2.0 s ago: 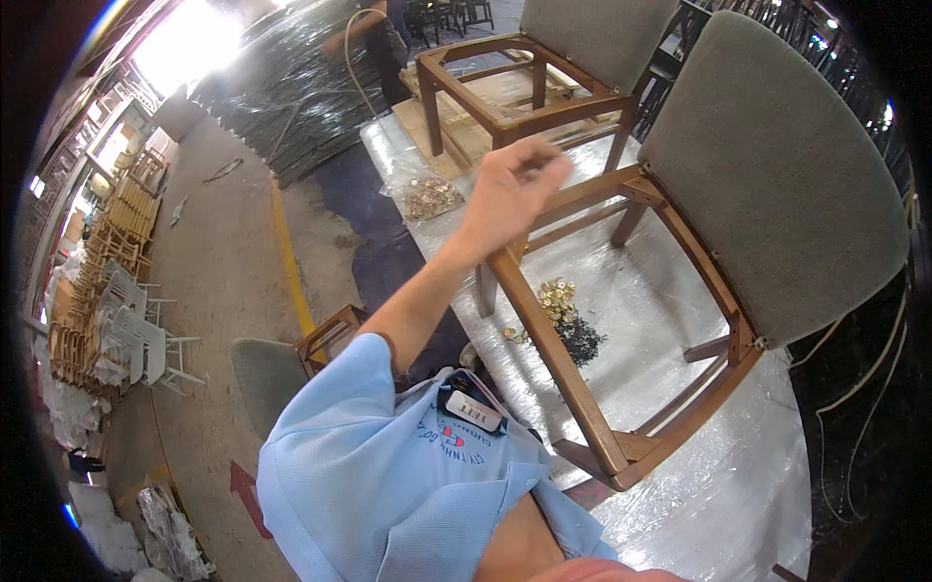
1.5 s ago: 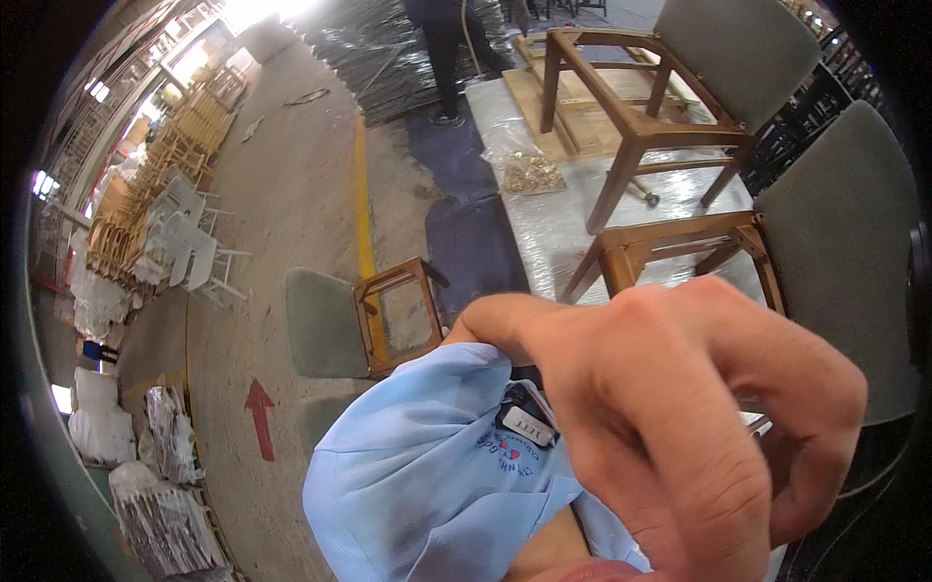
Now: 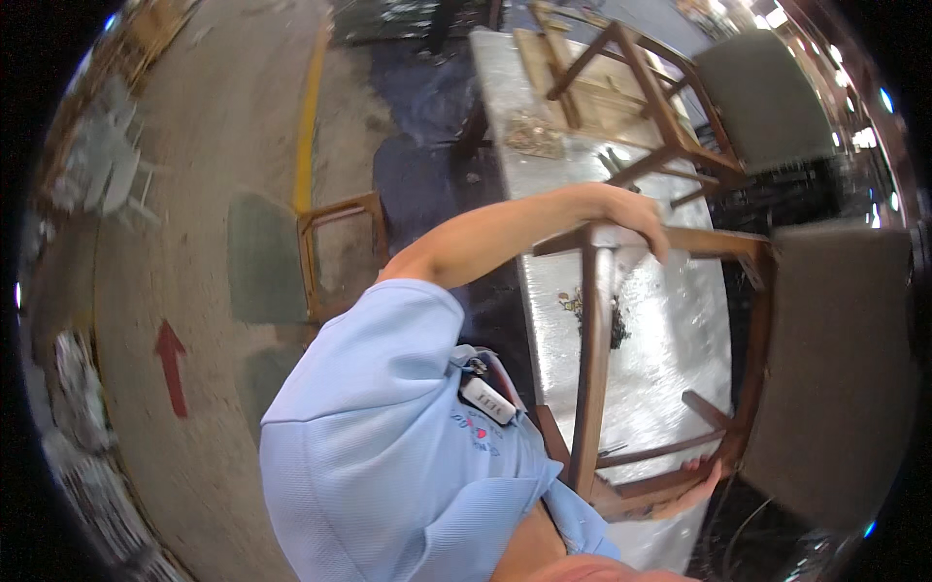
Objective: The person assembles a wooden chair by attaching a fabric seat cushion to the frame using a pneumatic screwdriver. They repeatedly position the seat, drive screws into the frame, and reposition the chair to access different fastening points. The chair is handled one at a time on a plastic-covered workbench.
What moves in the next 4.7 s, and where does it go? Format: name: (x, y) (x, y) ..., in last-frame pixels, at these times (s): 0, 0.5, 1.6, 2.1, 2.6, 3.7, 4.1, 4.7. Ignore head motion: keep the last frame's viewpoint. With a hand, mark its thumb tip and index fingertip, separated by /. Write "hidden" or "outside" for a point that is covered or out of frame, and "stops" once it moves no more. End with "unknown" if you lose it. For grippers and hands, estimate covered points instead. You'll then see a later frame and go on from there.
wooden chair with grey backrest: (735, 349) (690, 303) (259, 171) (340, 221) (292, 269) stops
left hand: (658, 258)/(644, 250) (459, 175)/(506, 146) (286, 176)/(298, 178) (352, 205)/(360, 209) (383, 191)/(381, 194) (489, 422)/(486, 416) (513, 431)/(509, 430) (524, 529)/(520, 528)
right hand: (723, 458)/(711, 458) (839, 517)/(835, 466) (296, 49)/(302, 41) (317, 111)/(321, 110) (330, 124)/(329, 116) (374, 282)/(374, 279) (331, 386)/(335, 383) (416, 554)/(415, 548)

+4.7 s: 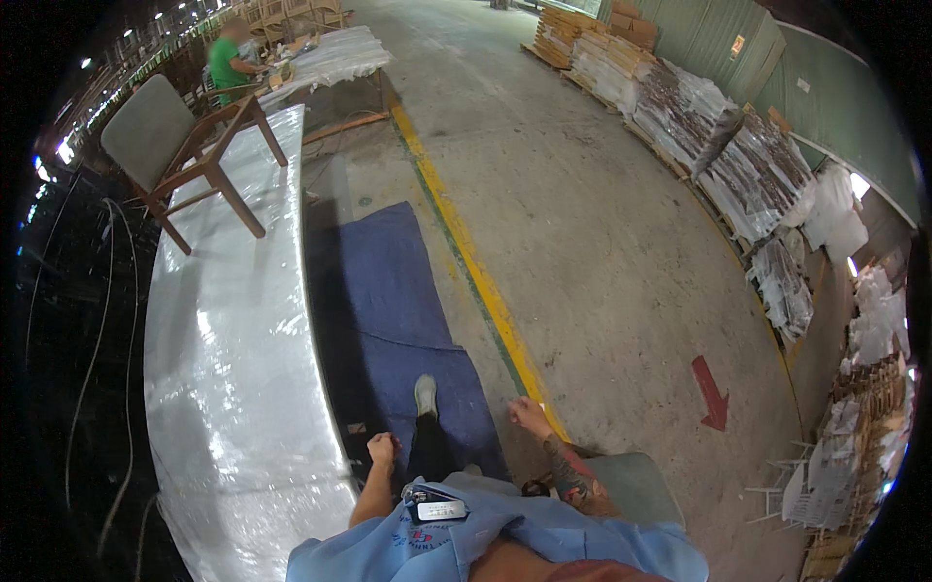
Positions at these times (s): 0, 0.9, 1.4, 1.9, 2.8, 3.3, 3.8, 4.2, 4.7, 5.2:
wooden chair with grey backrest: (189, 148) (189, 148) (193, 155) (193, 144) (208, 95) (208, 122) (213, 121) (208, 127) (202, 197) (173, 195)
left hand: (391, 433)/(396, 433) (173, 203)/(177, 214) (200, 202)/(194, 212) (199, 196)/(183, 209) (274, 95)/(239, 88) (265, 95)/(239, 85) (241, 105)/(216, 102) (196, 126)/(174, 136) (179, 252)/(180, 261) (180, 292)/(188, 292)
right hand: (515, 401)/(515, 404) (472, 275)/(472, 282) (277, 98)/(280, 98) (241, 131)/(246, 130) (265, 148)/(269, 154) (236, 184)/(240, 191) (239, 172)/(244, 177) (240, 147)/(243, 153) (227, 160)/(232, 169) (233, 152)/(237, 163)

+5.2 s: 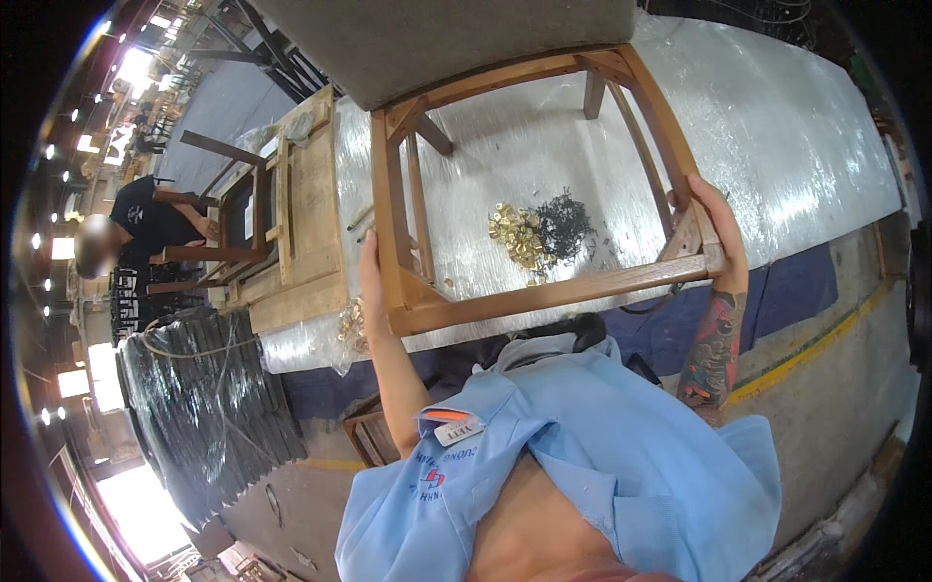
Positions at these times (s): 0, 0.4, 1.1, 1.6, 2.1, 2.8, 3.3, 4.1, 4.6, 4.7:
wooden chair with grey backrest: (517, 102) (537, 134) (564, 121) (537, 179) (517, 160) (495, 78) stops
small brass clip: hidden hidden hidden hidden (498, 213) (345, 179) (376, 113) (389, 111) stops
small brass clip: hidden hidden hidden hidden hidden hidden hidden (332, 166) (410, 160) (411, 163)
left hand: (387, 235)/(403, 235) (455, 279)/(454, 277) (477, 260)/(480, 260) (511, 224)/(500, 218) (505, 218)/(497, 224) (353, 178)/(359, 192) (379, 116)/(381, 145) (331, 147)/(335, 158) (411, 147)/(426, 133) (414, 149)/(428, 138)
right hand: (692, 176)/(677, 185) (710, 178)/(720, 181) (740, 181)/(753, 183) (723, 180)/(739, 192) (716, 189)/(726, 199) (706, 187)/(719, 198) (699, 186)/(712, 195) (699, 183)/(718, 177) (437, 169)/(437, 143) (441, 167)/(441, 149)

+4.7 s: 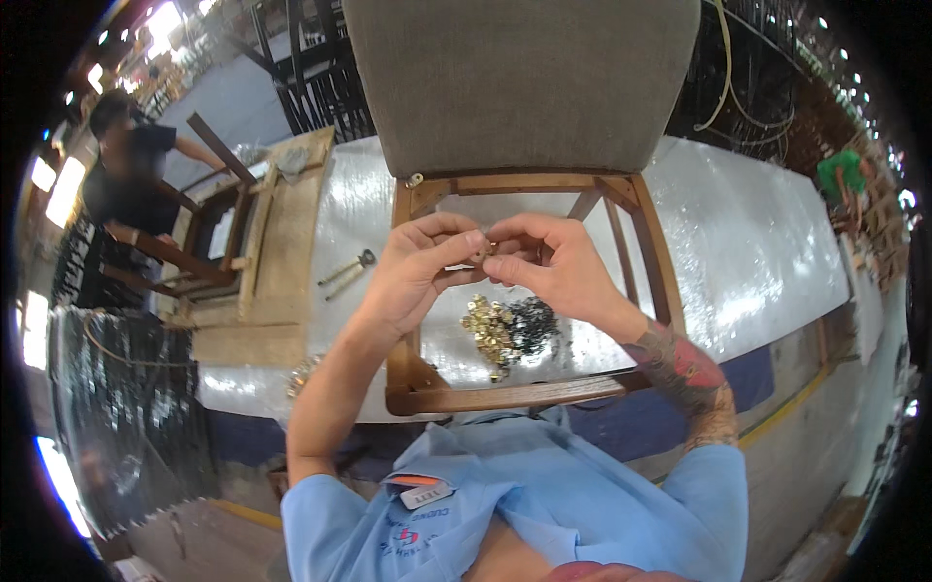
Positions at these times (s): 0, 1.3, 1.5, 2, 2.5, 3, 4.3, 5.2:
small brass clip: (415, 180) (415, 180) (415, 180) (415, 180) (415, 180) (415, 180) (393, 183) (409, 180)
small brass clip: (485, 252) (541, 174) (536, 174) (533, 174) (531, 168) stops
small brass clip: hidden (453, 260) (457, 256) (465, 266) (469, 260) (470, 240) (555, 221) (558, 210)
left hand: (470, 234)/(477, 225) (458, 257)/(460, 241) (458, 257)/(459, 243) (463, 262)/(463, 248) (465, 256)/(469, 255) (462, 233)/(471, 244) (384, 190)/(387, 183) (404, 176)/(378, 167)
right hand: (492, 258)/(488, 239) (544, 169)/(541, 163) (539, 170)/(538, 163) (537, 171)/(542, 167) (530, 164)/(540, 164) (479, 242)/(477, 243) (559, 214)/(559, 216) (560, 214)/(562, 212)

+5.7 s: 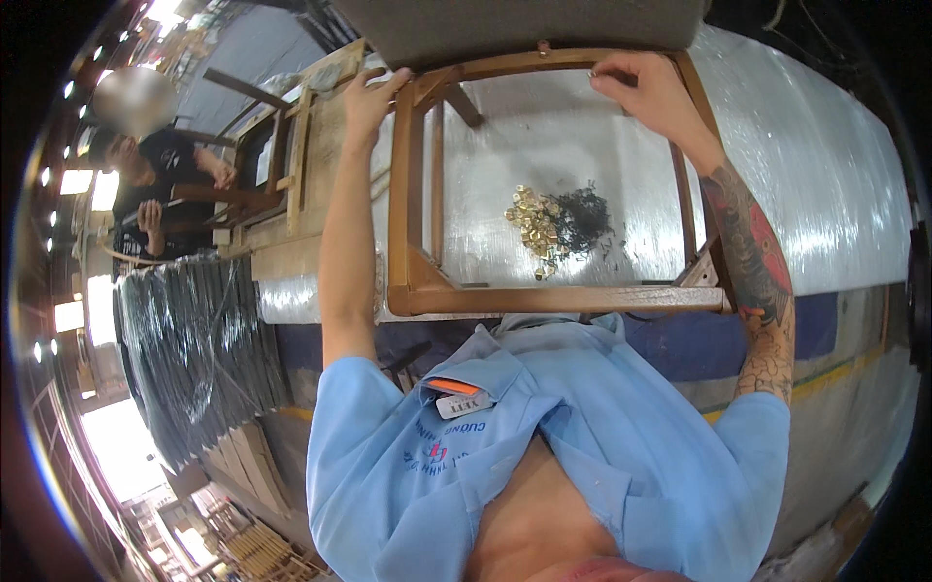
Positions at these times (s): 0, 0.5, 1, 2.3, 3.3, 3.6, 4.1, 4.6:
pneumatic screwdriver: hidden hidden hidden (725, 268) (691, 294) (688, 286) (694, 285) (703, 321)
small brass clip: (594, 74) hidden hidden (678, 56) stops
handful of black screws: hidden hidden hidden (563, 225) (553, 234) (551, 239) (561, 241) (555, 256)
left hand: (407, 71)/(387, 72) (363, 258)/(381, 250) (520, 308)/(511, 322) (557, 210)/(578, 214) (551, 216)/(558, 221) (555, 215)/(559, 224) (559, 224)/(563, 229) (561, 253)/(566, 258)
right hand: (601, 78)/(605, 73) (694, 76)/(703, 76) (703, 71)/(714, 80) (692, 279)/(704, 287) (677, 295)/(684, 302) (672, 295)/(687, 302) (674, 292)/(690, 301) (720, 284)/(728, 288)

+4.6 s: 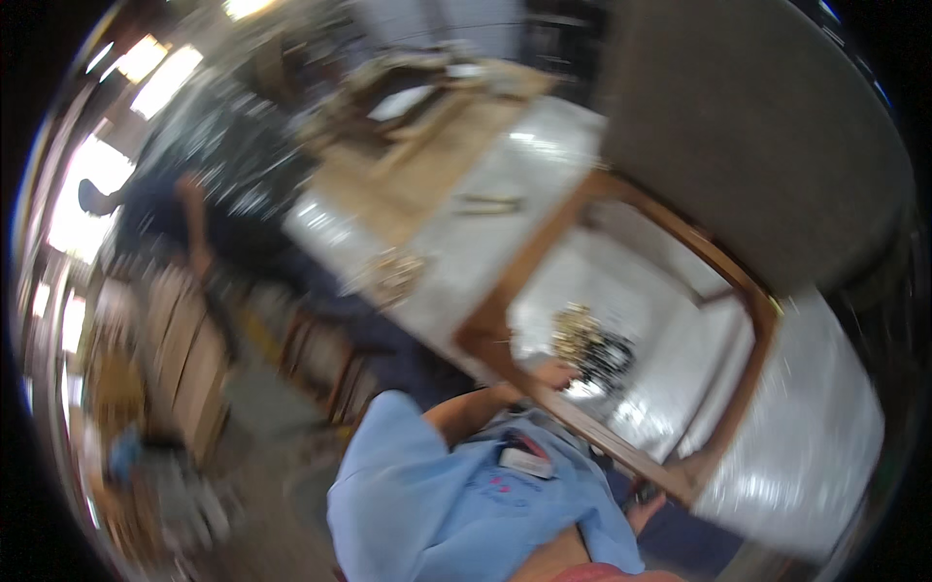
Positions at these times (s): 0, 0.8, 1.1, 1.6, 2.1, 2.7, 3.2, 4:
pneumatic screwdriver: (641, 495) hidden hidden (472, 354) (473, 354) (481, 362) (527, 313) (520, 285)
handful of black screws: (565, 375) (482, 386) (437, 353) (418, 253) (426, 239) (482, 224) (512, 209) hidden
left hand: (572, 376)/(572, 382) (498, 388)/(508, 386) (438, 336)/(445, 335) (408, 225)/(417, 226) (423, 202)/(430, 219) (474, 201)/(490, 210) (529, 180)/(543, 197) (591, 176)/(573, 187)
right hand: (673, 475)/(676, 480) (800, 440)/(796, 390) (759, 394)/(729, 339) (503, 322)/(482, 341) (500, 324)/(482, 343) (500, 345)/(481, 357) (548, 298)/(524, 302) (551, 243)/(530, 250)

